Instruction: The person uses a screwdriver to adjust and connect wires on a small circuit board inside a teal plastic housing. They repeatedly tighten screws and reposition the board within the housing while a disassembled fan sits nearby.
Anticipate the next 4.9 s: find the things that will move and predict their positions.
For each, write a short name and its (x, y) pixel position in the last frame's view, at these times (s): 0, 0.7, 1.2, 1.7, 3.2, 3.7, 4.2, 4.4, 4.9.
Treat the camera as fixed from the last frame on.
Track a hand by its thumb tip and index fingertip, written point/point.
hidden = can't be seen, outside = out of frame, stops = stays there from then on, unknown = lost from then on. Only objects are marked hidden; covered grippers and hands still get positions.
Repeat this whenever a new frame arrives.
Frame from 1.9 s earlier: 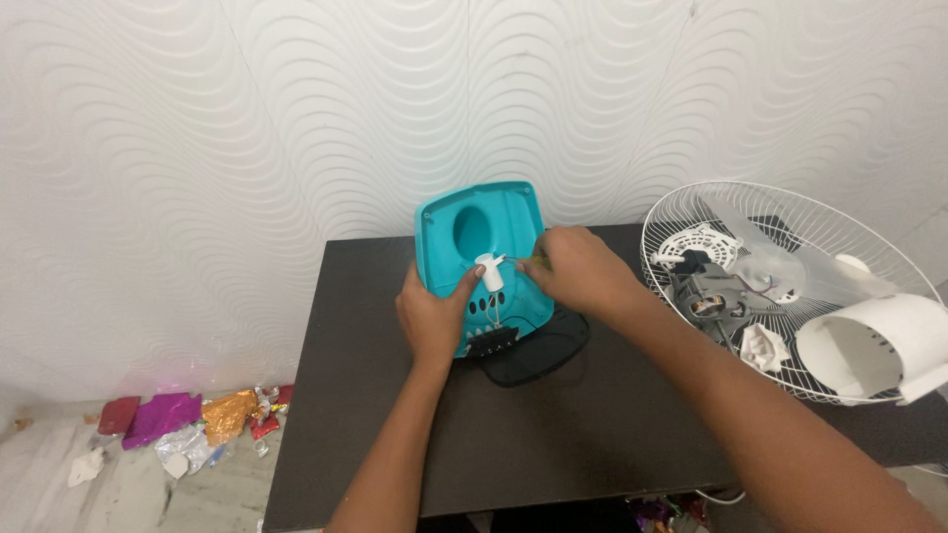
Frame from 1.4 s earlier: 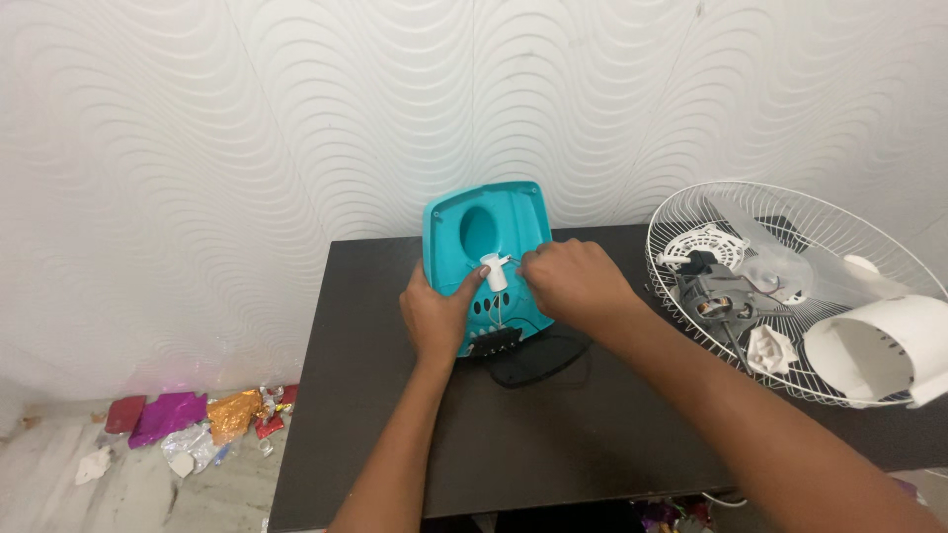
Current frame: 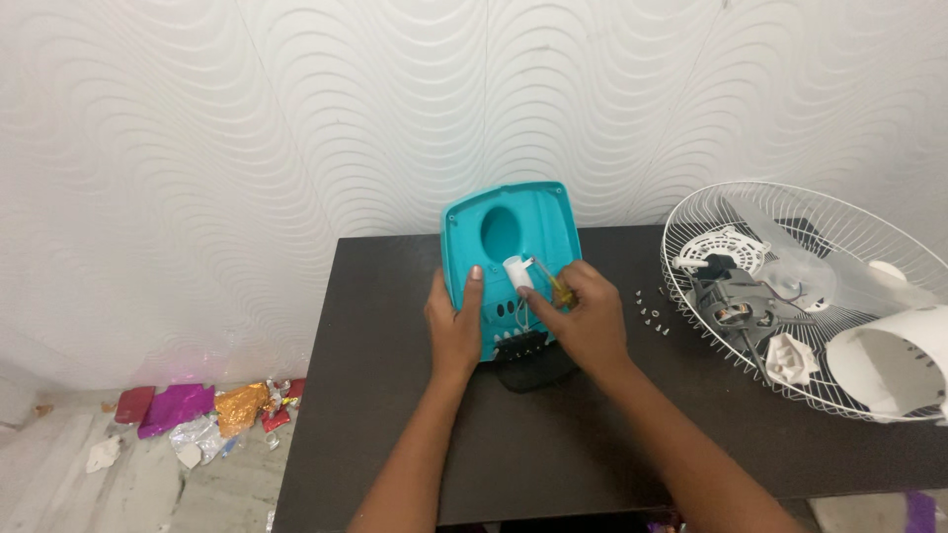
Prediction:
small yellow-handled screwdriver: (554, 283) (521, 279) (534, 370) (532, 367) (529, 345) (529, 340) stops
black switch circuit board: (520, 345) (520, 345) (514, 346) (514, 343) (513, 314) stops
left hand: (477, 269)/(474, 275) (453, 271)/(472, 281) (446, 269)/(469, 269) (444, 269)/(470, 274) (450, 266)/(471, 268) (487, 316)/(480, 285) (490, 315)/(471, 282) (495, 325)/(477, 284) (497, 329)/(479, 295)
right hand: (527, 293)/(566, 299) (503, 282)/(523, 242) (529, 373)/(530, 343) (528, 359)/(525, 334) (523, 332)/(526, 306) (525, 327)/(531, 305) (524, 326)/(530, 303) stops

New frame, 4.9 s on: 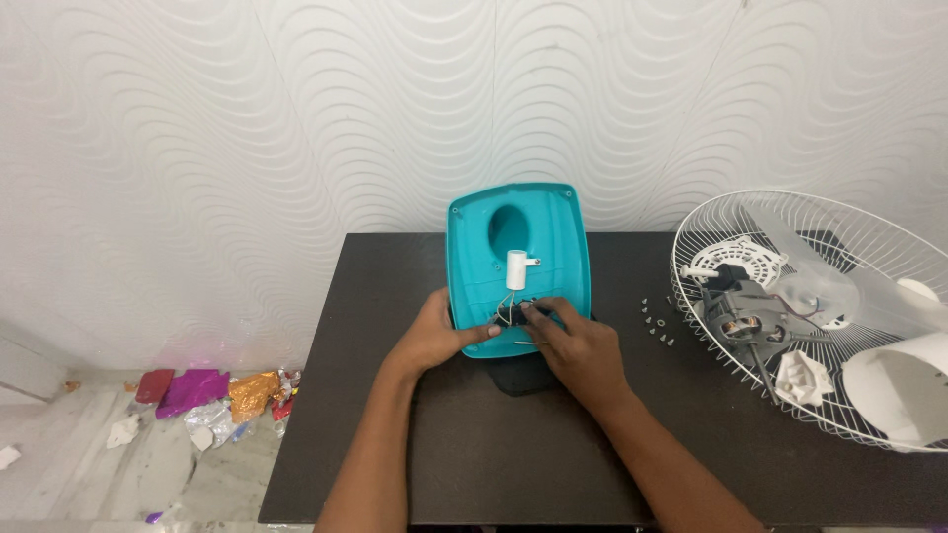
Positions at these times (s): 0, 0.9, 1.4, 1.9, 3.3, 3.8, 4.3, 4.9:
small yellow-handled screwdriver: (533, 343) (563, 331) (547, 341) (522, 316) (557, 302) (560, 313) (561, 320) (574, 319)
left hand: (499, 333)/(484, 298) (493, 326)/(479, 290) (490, 329)/(481, 304) (489, 332)/(483, 309) (492, 332)/(482, 303) (498, 338)/(454, 240) (501, 338)/(488, 291) (502, 335)/(494, 313)
right hand: (526, 330)/(526, 307) (536, 335)/(550, 305) (540, 325)/(543, 309) (517, 327)/(508, 311) (560, 314)/(560, 305) (570, 320)/(561, 310) (572, 326)/(558, 314) (585, 346)/(576, 356)

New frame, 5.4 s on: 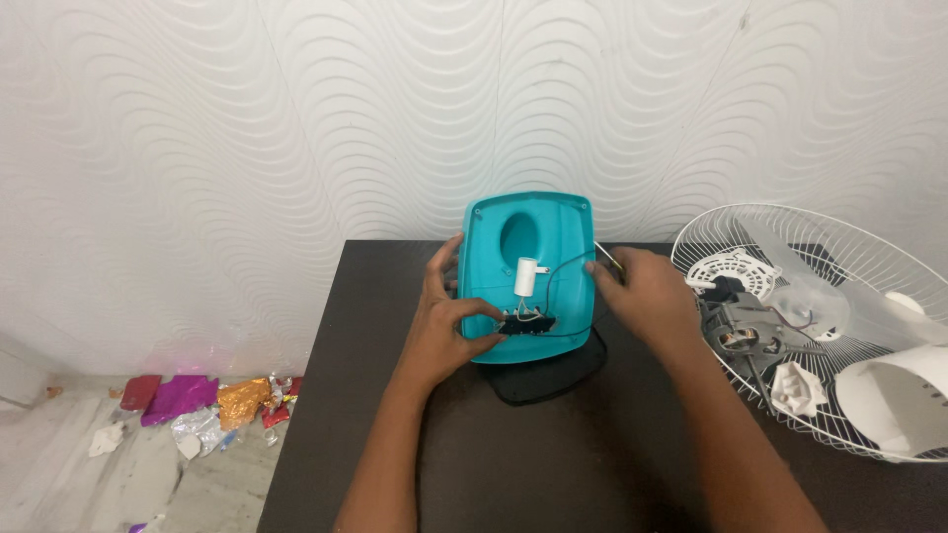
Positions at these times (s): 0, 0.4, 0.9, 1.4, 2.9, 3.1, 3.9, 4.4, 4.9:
small yellow-handled screwdriver: (612, 261) (542, 284) (538, 279) (551, 276) (546, 243) (545, 275) (525, 311) (518, 310) (524, 300)
left hand: (505, 344)/(499, 321) (505, 344)/(500, 321) (505, 344)/(498, 322) (501, 347)/(496, 322) (487, 285)/(495, 291) (474, 280)/(489, 280) (474, 286)/(477, 293) stops
right hand: (586, 267)/(606, 267) (526, 306)/(534, 258) (526, 303)/(530, 258) (511, 285)/(549, 255) (512, 254)/(504, 253) (530, 293)/(519, 267) (509, 299)/(513, 268) stops

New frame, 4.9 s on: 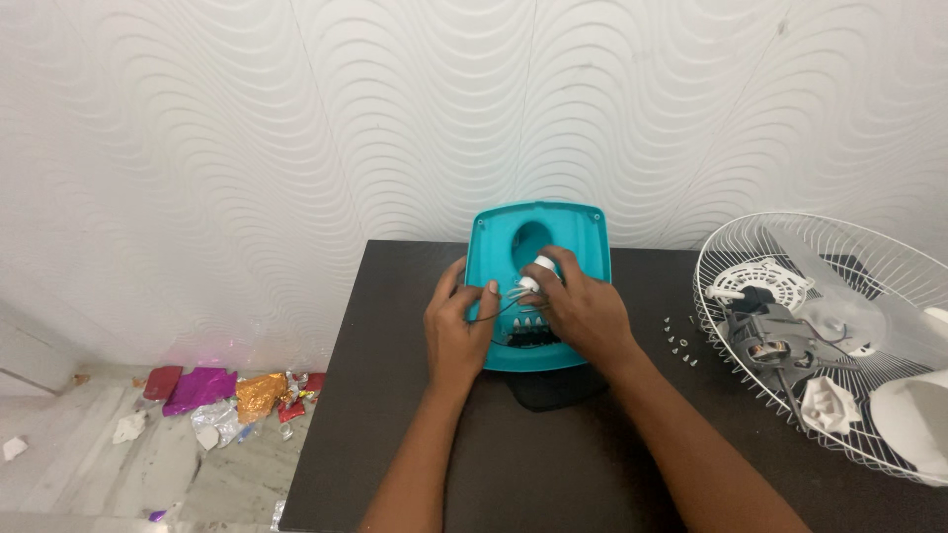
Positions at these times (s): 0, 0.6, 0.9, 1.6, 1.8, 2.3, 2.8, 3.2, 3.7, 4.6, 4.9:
small yellow-handled screwdriver: (541, 305) (537, 283) (548, 266) (539, 295) (514, 283) (531, 329) (568, 359) (566, 356) (568, 333) (582, 341) (585, 339)
black switch circuit board: (532, 336) (532, 336) (532, 336) (532, 336) (532, 336) (532, 336) (545, 339) (544, 343) (554, 324) (545, 331) (545, 331)
white cylindrical capacitor with wires: (536, 275) (534, 259) (554, 255) (598, 262) stops
left hand: (493, 283)/(489, 291) (487, 285)/(483, 284) (486, 283)/(484, 279) (503, 292)/(488, 286) (504, 294)/(485, 277) (500, 297)/(497, 268) (506, 294)/(501, 260) (506, 294)/(503, 263) (530, 340)/(514, 261) (514, 343)/(504, 326) (520, 353)/(520, 317)
right hand: (522, 297)/(531, 268) (530, 278)/(540, 249) (542, 260)/(565, 232) (521, 276)/(523, 243) (519, 273)/(505, 236) (535, 319)/(517, 282) (547, 362)/(551, 335) (558, 353)/(556, 329) (573, 338)/(568, 316) (561, 343)/(583, 332) (563, 345)/(584, 335)

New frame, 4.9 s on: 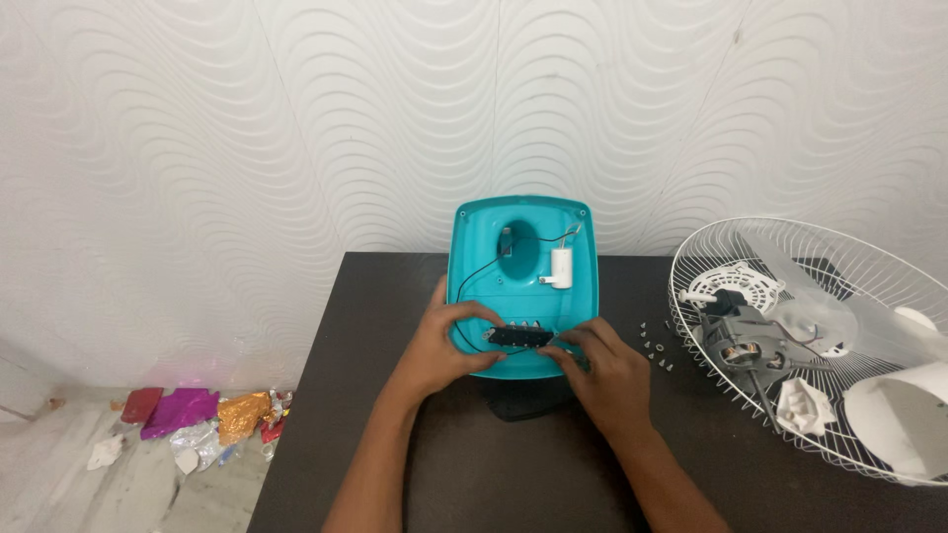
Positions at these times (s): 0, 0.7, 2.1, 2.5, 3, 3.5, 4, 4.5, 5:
teal plastic fan housing: (523, 286) (523, 294) (533, 277) (547, 279) (523, 267) (527, 277) (516, 275) stops
small yellow-handled screwdriver: (566, 345) (566, 353) (577, 336) (589, 333) (572, 319) (533, 333) (515, 334) (509, 344) (567, 331)
black switch circuit board: (520, 336) (517, 344) (537, 328) (549, 322) (523, 307) (519, 320) (505, 319) (502, 327) (519, 326)
left hand: (501, 360)/(500, 324) (500, 360)/(497, 335) (509, 351)/(508, 320) (517, 338)/(520, 304) (489, 330)/(496, 261) (489, 333)/(498, 262) (485, 333)/(487, 302) (491, 345)/(487, 318) (495, 343)/(487, 317)
right hand: (544, 351)/(565, 341) (544, 358)/(561, 352) (569, 334)/(570, 309) (579, 329)/(583, 307) (550, 332)/(554, 293) (513, 343)/(513, 313) (508, 339)/(500, 310) (512, 346)/(499, 313) (555, 348)/(550, 313)

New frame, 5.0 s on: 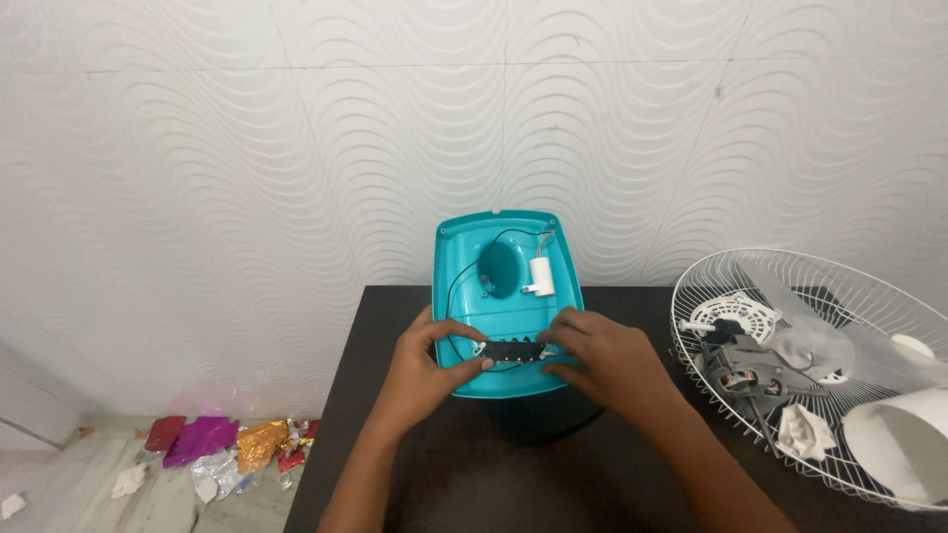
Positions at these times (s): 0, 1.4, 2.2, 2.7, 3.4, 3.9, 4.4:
teal plastic fan housing: (507, 303) (515, 342) (519, 336) (522, 337) (526, 332) (526, 332) (518, 299)
small yellow-handled screwdriver: (560, 355) (542, 393) (546, 392) (547, 393) (551, 386) (552, 387) (557, 345)
black switch circuit board: (512, 351) (508, 384) (511, 381) (514, 382) (518, 377) (520, 377) (518, 344)
left hand: (490, 367)/(483, 342) (497, 402)/(476, 381) (495, 398)/(490, 374) (482, 393)/(492, 374) (490, 386)/(492, 367) (485, 388)/(493, 368) (483, 358)/(488, 342)
right hand: (549, 373)/(543, 338) (533, 397)/(535, 373) (534, 394)/(540, 378) (540, 393)/(544, 376) (547, 386)/(545, 365) (546, 385)/(547, 360) (549, 353)/(548, 328)

